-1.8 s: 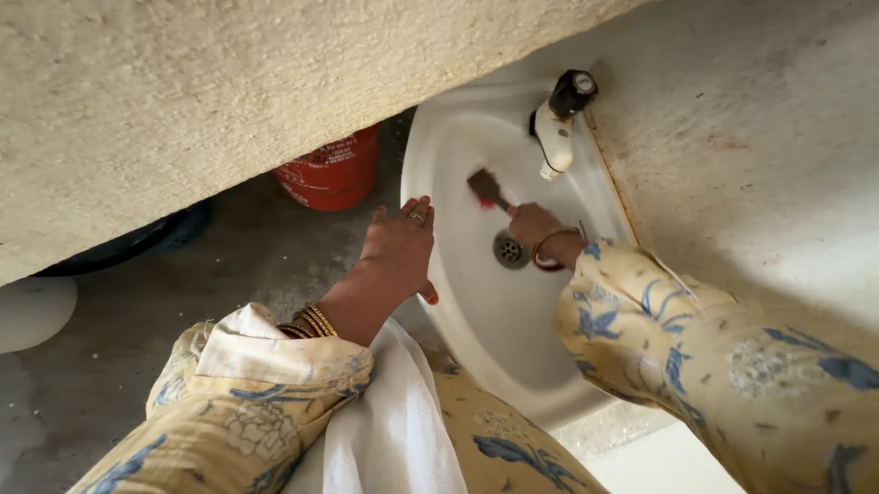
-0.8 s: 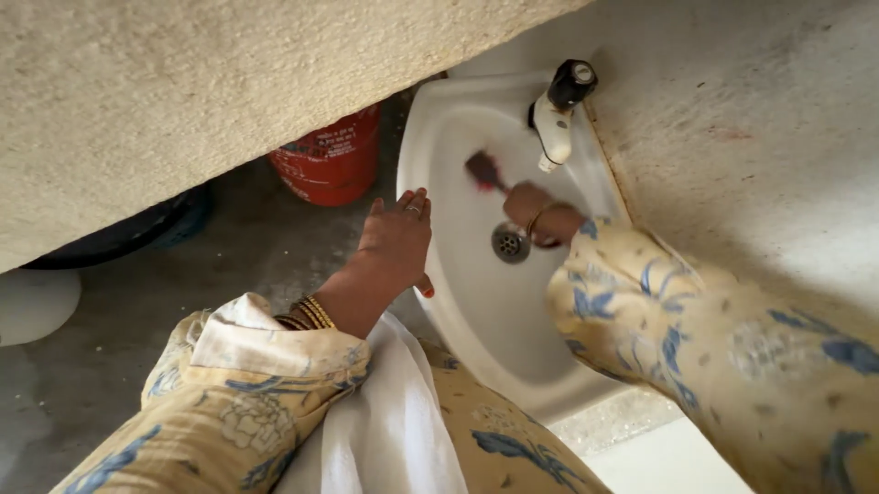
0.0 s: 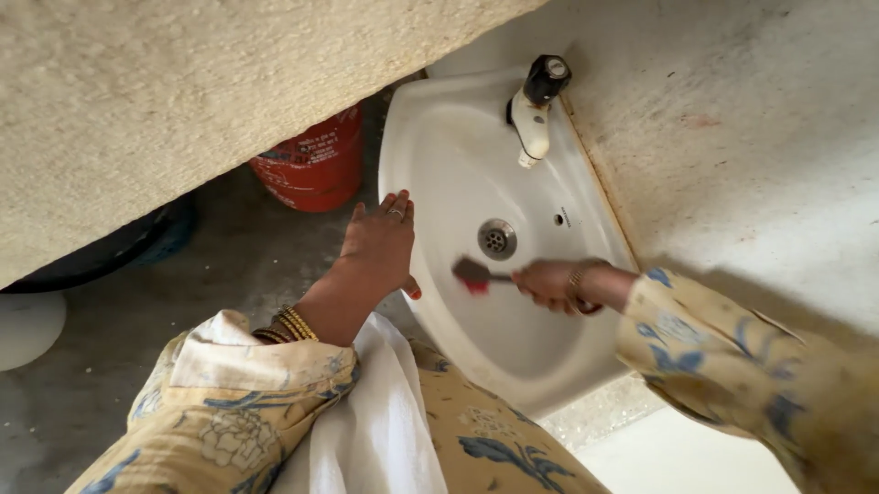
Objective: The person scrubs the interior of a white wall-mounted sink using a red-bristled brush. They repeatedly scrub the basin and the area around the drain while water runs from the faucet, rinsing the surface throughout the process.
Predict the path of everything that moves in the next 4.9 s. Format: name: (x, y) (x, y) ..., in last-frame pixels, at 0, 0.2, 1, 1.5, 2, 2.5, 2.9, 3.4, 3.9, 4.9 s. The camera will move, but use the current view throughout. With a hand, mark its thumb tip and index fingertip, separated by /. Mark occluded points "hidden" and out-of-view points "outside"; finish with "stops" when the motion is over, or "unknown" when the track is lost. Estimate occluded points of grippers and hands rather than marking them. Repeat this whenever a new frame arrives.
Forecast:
red-bristled scrub brush: (488, 277) (479, 187) (477, 227) (510, 309) (480, 231) (481, 266) (480, 259) (477, 245) (479, 204) (486, 185)
right hand: (514, 278)/(531, 293) (494, 209)/(501, 222) (507, 221)/(515, 232) (537, 297)/(559, 305) (498, 212)/(517, 222) (508, 269)/(520, 282) (510, 260)/(523, 272) (504, 251)/(515, 267) (505, 226)/(509, 224) (505, 183)/(522, 196)

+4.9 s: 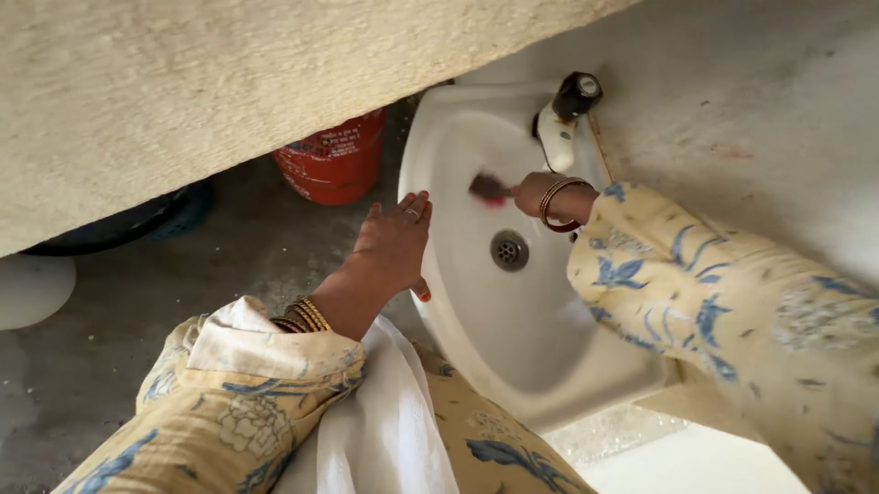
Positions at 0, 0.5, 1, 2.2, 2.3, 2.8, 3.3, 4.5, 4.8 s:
red-bristled scrub brush: (500, 191) (493, 286) (497, 192) (490, 276) (492, 286) (500, 188) (504, 294) (492, 211) (486, 208)
right hand: (519, 190)/(535, 205) (526, 288)/(541, 308) (517, 208)/(522, 214) (516, 288)/(533, 307) (523, 295)/(543, 317) (509, 223)/(519, 229) (533, 288)/(555, 298) (515, 217)/(533, 236) (501, 228)/(502, 240)

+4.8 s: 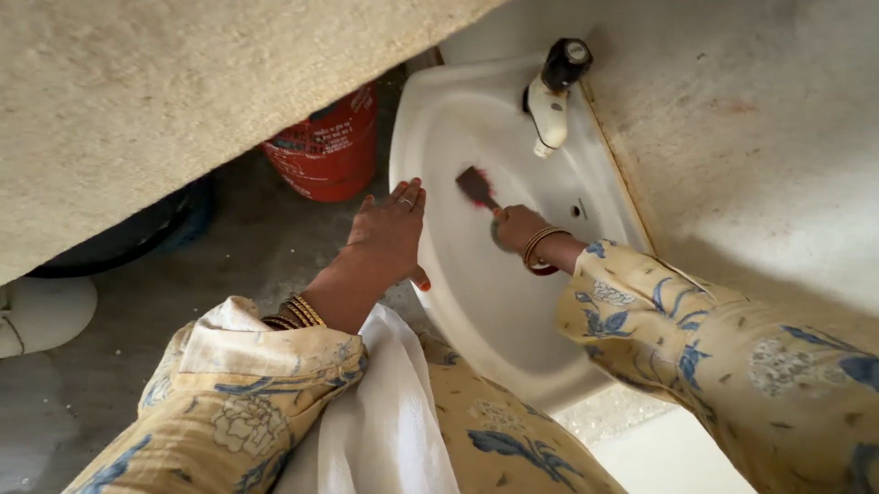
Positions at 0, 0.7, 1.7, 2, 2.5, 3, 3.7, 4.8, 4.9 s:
red-bristled scrub brush: (485, 196) (492, 181) (468, 214) (508, 224) (486, 236) (477, 226) (504, 204) (541, 212) (540, 217)
black faucet knob: (569, 60) (569, 60) (569, 60) (569, 60) (569, 60) (569, 60) (599, 25) (705, 39) (705, 39)
left hand: (421, 291)/(419, 189) (425, 293)/(422, 192) (427, 298)/(422, 197) (424, 297)/(419, 196) (432, 283)/(416, 188) (475, 155)/(463, 92) (553, 68)/(562, 32) (503, 108)/(504, 114) (503, 127)/(505, 132)
right hand: (501, 215)/(503, 227) (508, 196)/(513, 202) (490, 243)/(487, 244) (510, 248)/(509, 253) (513, 279)/(509, 283) (492, 275)/(486, 278) (507, 249)/(508, 253) (551, 255)/(541, 262) (551, 253)/(545, 258)

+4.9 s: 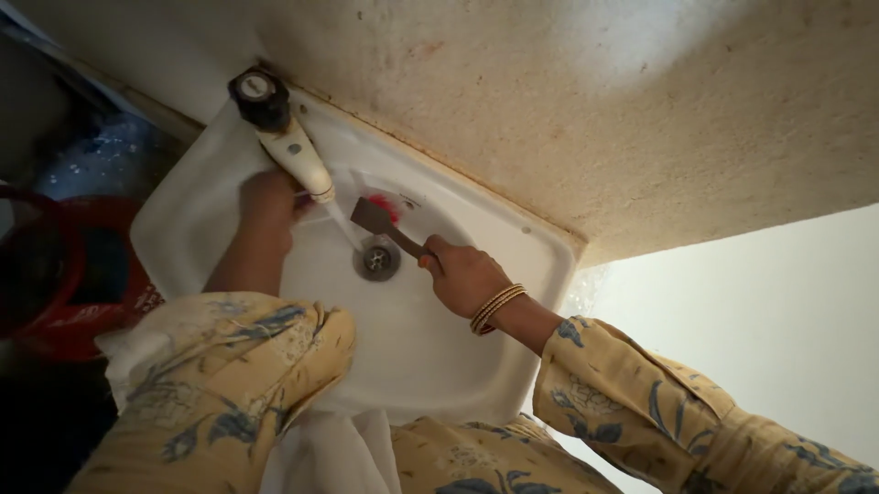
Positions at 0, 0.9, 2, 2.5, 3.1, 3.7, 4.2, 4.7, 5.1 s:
red-bristled scrub brush: (390, 231) (360, 230) (379, 233) (341, 234) (373, 224) (382, 247) (400, 282) (429, 295) (405, 282)
black faucet knob: (260, 96) (260, 96) (272, 64) (253, 75) stops
left hand: (296, 170)/(304, 169) (247, 148)/(243, 149) (284, 91)/(241, 38) (302, 321)/(216, 260) (299, 342)/(218, 266) (302, 342)/(224, 274) (299, 343)/(231, 281) (294, 345)/(230, 286) (300, 343)/(217, 268)
right hand: (424, 256)/(428, 258) (400, 240)/(393, 246) (421, 262)/(411, 254) (397, 257)/(397, 268) (410, 256)/(415, 266) (432, 253)/(434, 250) (442, 285)/(443, 287) (482, 280)/(484, 285) (454, 272)/(463, 279)

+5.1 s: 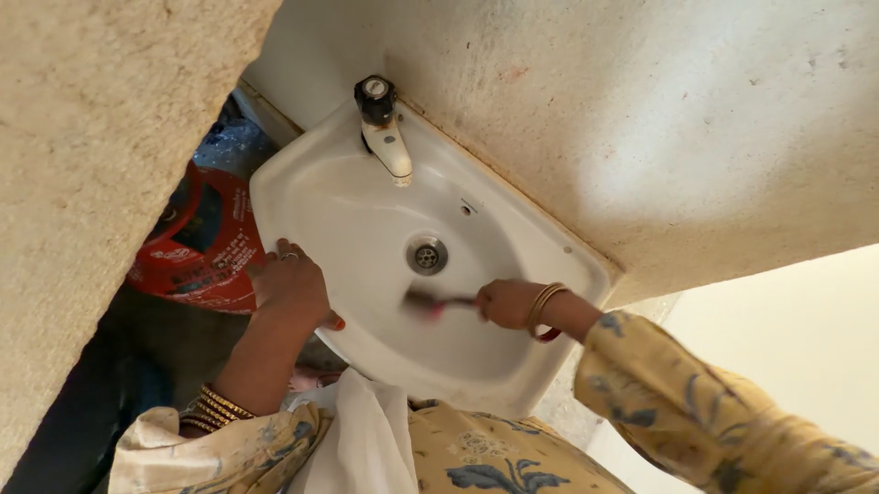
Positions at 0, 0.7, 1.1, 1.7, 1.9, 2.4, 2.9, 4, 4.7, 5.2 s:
red-bristled scrub brush: (439, 302) (389, 222) (401, 224) (421, 222) (381, 274) (437, 234) (475, 255) (479, 339) (476, 344) (449, 326)
left hand: (336, 328)/(290, 244) (349, 327)/(303, 242) (347, 328)/(303, 243) (347, 330)/(302, 245) (346, 332)/(301, 246) (345, 331)/(301, 245) (343, 348)/(306, 289) (351, 340)/(298, 269) (358, 321)/(320, 252) (355, 330)/(319, 268)
right hand: (487, 304)/(493, 314) (420, 255)/(422, 271) (431, 259)/(432, 268) (442, 258)/(443, 270) (436, 288)/(445, 296) (460, 262)/(468, 261) (500, 266)/(501, 259) (522, 353)/(512, 330) (516, 364)/(523, 382) (489, 328)/(516, 353)

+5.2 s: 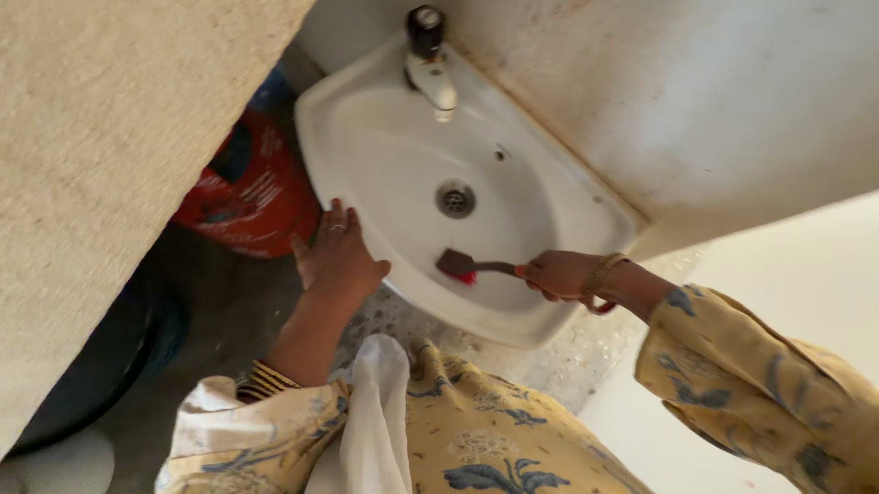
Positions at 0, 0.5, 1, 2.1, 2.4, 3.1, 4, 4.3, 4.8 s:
red-bristled scrub brush: (477, 266) (440, 187) (476, 256) (442, 183) (425, 176) (443, 196) (452, 254) (423, 245) (416, 197)
left hand: (385, 267)/(349, 206) (398, 269)/(370, 208) (375, 271)/(335, 222) (364, 274)/(329, 221) (364, 278)/(328, 224) (366, 273)/(329, 218) (413, 300)/(346, 242) stops
right hand: (516, 268)/(542, 291) (486, 219)/(485, 212) (509, 250)/(543, 260) (459, 219)/(463, 206) (443, 214)/(435, 222) (471, 222)/(472, 230) (501, 242)/(508, 254) (488, 257)/(488, 273) (455, 220)/(453, 229)

